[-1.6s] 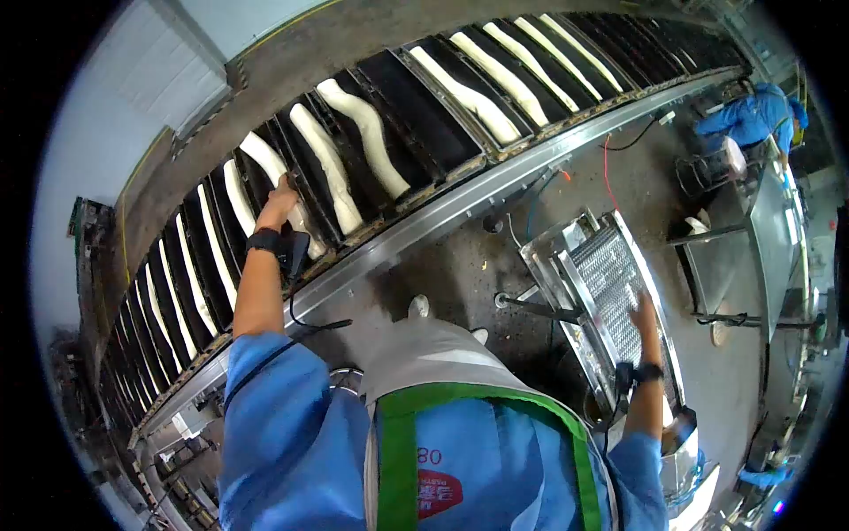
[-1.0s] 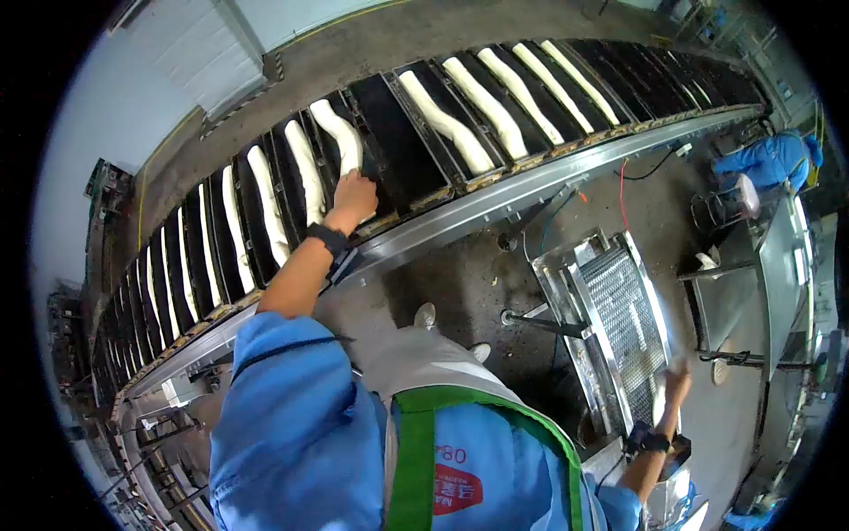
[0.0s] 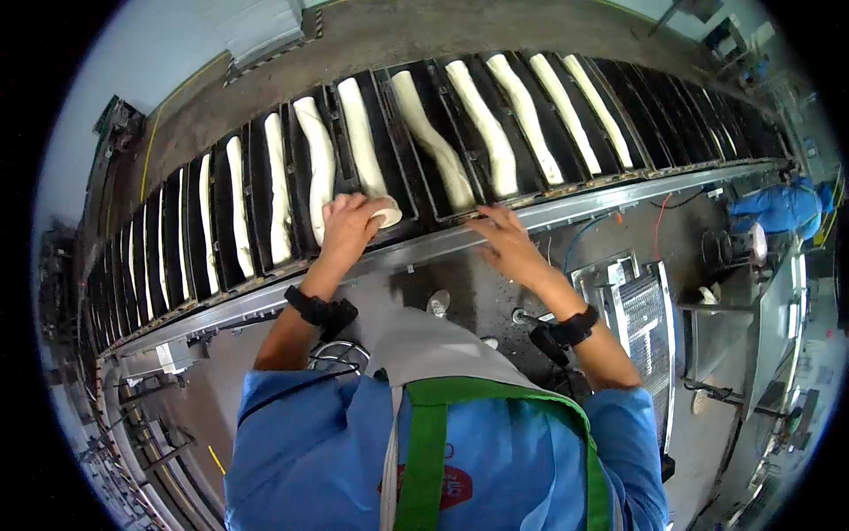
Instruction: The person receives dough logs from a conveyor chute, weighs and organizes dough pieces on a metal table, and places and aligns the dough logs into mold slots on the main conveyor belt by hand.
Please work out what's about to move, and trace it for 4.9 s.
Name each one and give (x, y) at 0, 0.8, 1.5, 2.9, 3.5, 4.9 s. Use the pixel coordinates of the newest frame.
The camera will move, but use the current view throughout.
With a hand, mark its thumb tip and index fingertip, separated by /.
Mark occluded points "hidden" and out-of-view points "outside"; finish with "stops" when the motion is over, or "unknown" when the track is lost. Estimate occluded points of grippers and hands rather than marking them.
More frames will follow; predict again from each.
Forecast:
pale dough log: (363, 149) (419, 132) (419, 132) (419, 132) hidden hidden
pale dough log: hidden (692, 438) (698, 443) (670, 125) (658, 117) (679, 100)
pale dough log: hidden (649, 512) (609, 521) (732, 417) (658, 108) (658, 108)
left hand: (379, 219)/(383, 203) (481, 187)/(476, 186) (672, 408)/(685, 406) (657, 109)/(647, 103) (628, 107)/(631, 105) (670, 166)/(669, 161)
right hand: (482, 252)/(472, 225) (636, 371)/(647, 357) outside (737, 425)/(732, 418) (732, 177)/(731, 171) (744, 154)/(752, 162)

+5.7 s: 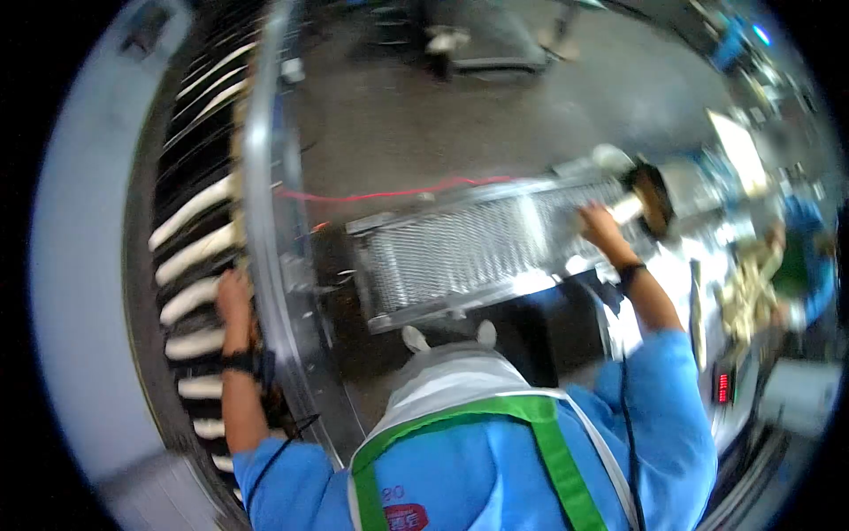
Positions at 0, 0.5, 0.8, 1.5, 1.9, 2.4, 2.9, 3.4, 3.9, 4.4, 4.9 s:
pale dough log: (192, 299) (150, 325) (144, 321) (193, 321) (206, 311) (176, 325) (141, 335) (143, 319) (142, 326) (204, 350) hidden
pale dough log: (626, 208) (208, 112) (167, 162) (182, 198) stops
pale dough log: hidden hidden hidden (631, 220) (637, 218) (609, 177) (123, 118) (179, 178) stops
pale dough log: hidden hidden hidden hidden hidden hidden hidden hidden hidden (621, 224) (639, 219)
left hand: (243, 275)/(240, 275) (242, 279)/(242, 279) (241, 283)/(241, 281) (235, 291)/(232, 283) (234, 286)/(229, 281) (237, 286)/(238, 285) (235, 292)/(237, 291) (233, 294)/(233, 291) (231, 293)/(232, 291) (235, 323)/(229, 310) (237, 361)/(232, 357)
right hand: (584, 223)/(580, 203) outside (198, 106)/(203, 99) (528, 228)/(520, 206) (606, 230)/(604, 218) (633, 127)/(635, 113) (139, 47)/(130, 39) (248, 162)/(241, 152) (410, 212)/(409, 210) (523, 271)/(523, 258) (587, 227)/(587, 211)

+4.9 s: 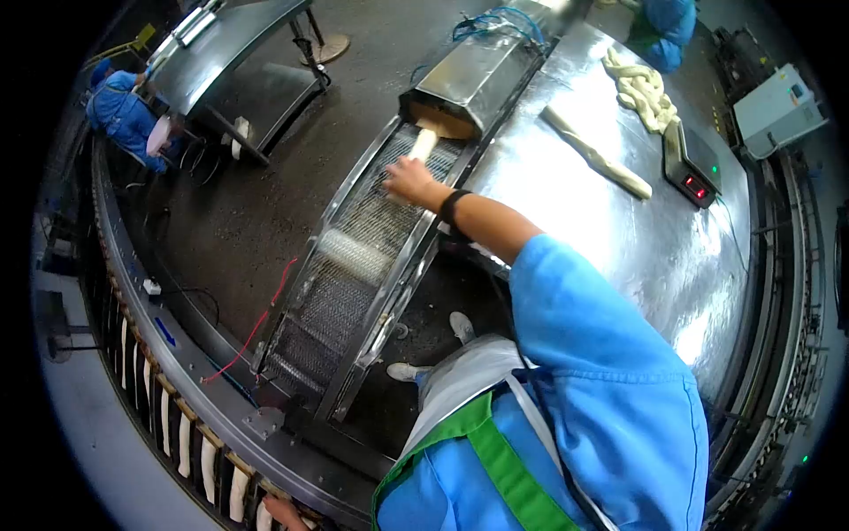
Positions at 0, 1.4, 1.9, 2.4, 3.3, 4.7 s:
twisted dough log: (597, 155) (597, 155) (581, 130) (577, 125) (584, 170) (410, 144)
pale dough log: (422, 146) (596, 188) (574, 141) (565, 144) (554, 170) (379, 182)
pale dough log: hidden (423, 148) (423, 148) (423, 148) (370, 171) (162, 401)
left hand: (277, 497)/(274, 497) (364, 320)/(346, 298) (354, 353)/(335, 336) (338, 359)/(326, 342) (332, 217)/(334, 204) (140, 421)/(142, 401)
right hand: (400, 192)/(387, 180) (559, 174)/(564, 154) (578, 148)/(590, 128) (585, 182)/(596, 151) (587, 239)/(603, 216) (383, 118)/(387, 120)

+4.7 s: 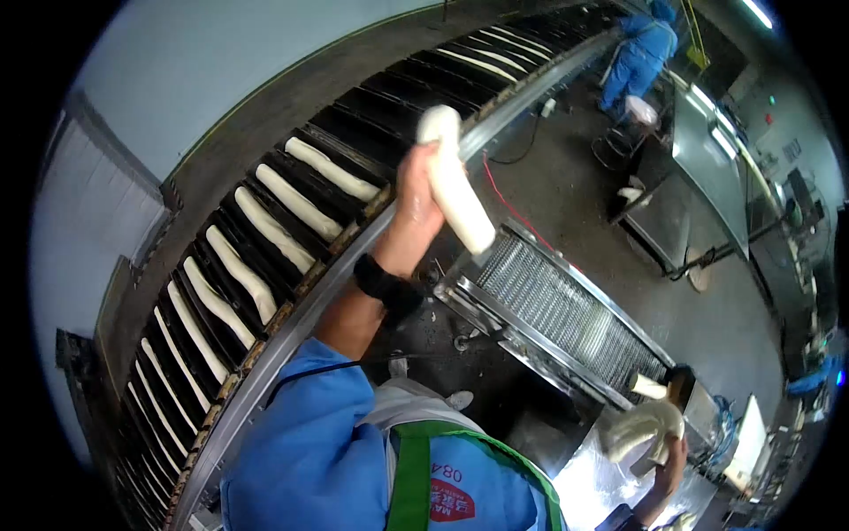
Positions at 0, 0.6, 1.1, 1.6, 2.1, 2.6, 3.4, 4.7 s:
twisted dough log: (653, 438) (451, 26) (401, 108) (401, 108) (397, 99) (413, 101) (407, 110) (407, 110)
pale dough log: (634, 425) (432, 41) (382, 134) stops
pale dough log: (451, 179) (349, 138) (350, 152) stops
pale dough log: (647, 386) hidden hidden (630, 266) (610, 145) (444, 87) (438, 89) (432, 92)
left hand: (435, 145)/(452, 146) (344, 154)/(343, 146) (363, 158)/(358, 152) (377, 163)/(366, 157) (446, 121)/(438, 116) (453, 123)/(448, 122) (480, 118)/(472, 117) (468, 151)/(460, 121)
right hand: (675, 435)/(670, 424) (467, 38)/(463, 22) (554, 216)/(551, 196) (652, 287)/(655, 266) (614, 127)/(613, 128) (471, 76)/(474, 76) (655, 236)/(656, 222) (677, 249)/(681, 248)

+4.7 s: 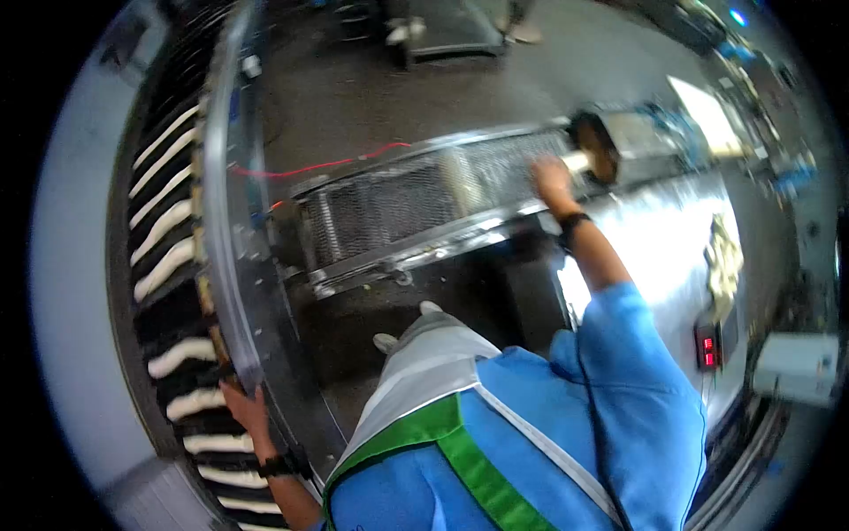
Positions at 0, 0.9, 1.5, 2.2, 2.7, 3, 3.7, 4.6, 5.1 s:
pale dough log: (219, 443) (219, 443) (219, 443) (210, 450) (213, 437) (226, 425) (227, 419) (206, 447) (197, 441)
pale dough log: (573, 163) (204, 198) (167, 320) stops
left hand: (256, 387)/(220, 379) (255, 387)/(217, 385) (256, 389)/(218, 384) (248, 441)/(226, 439) (245, 434)/(232, 423) (207, 438)/(204, 434) (203, 427)/(200, 424) (246, 445)/(243, 431) (233, 439)/(227, 432)
right hand: (535, 173)/(537, 164) (163, 134)/(175, 110) (274, 284)/(275, 279) (286, 301)/(277, 293) (317, 290)/(309, 280) (341, 273)/(337, 267) (310, 288)/(302, 280) (333, 278)/(328, 271) (350, 259)/(337, 236)

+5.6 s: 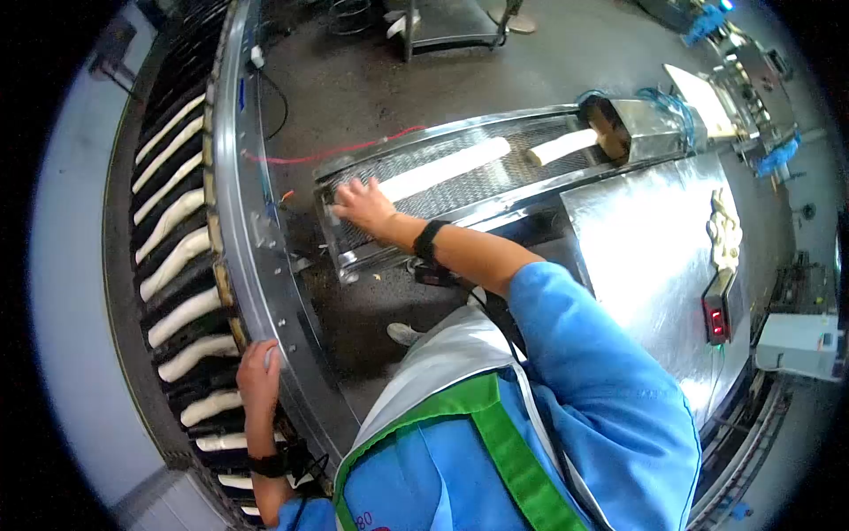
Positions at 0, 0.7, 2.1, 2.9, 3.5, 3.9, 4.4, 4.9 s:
pale dough log: (438, 170) (656, 230) (686, 223) (667, 211) (653, 205) (639, 191) (508, 60) (154, 16)
pale dough log: (562, 146) (579, 150) (617, 208) (625, 209) (621, 213) (610, 193) (512, 94) (192, 32)
pale dough log: hidden hidden (572, 136) (552, 114) (532, 92) outside (182, 110) (175, 109)
left hand: (274, 353)/(273, 345) (506, 183)/(509, 149) (611, 233)/(615, 214) (524, 125)/(525, 106) (516, 86)/(515, 101) outside (199, 98)/(205, 100) (168, 117)/(167, 119)
right hand: (355, 214)/(338, 205) (678, 276)/(685, 269) (630, 268)/(647, 253) (635, 279)/(646, 264) (636, 273)/(647, 260) (606, 250)/(623, 242) (525, 52)/(533, 63) (222, 22)/(226, 17)

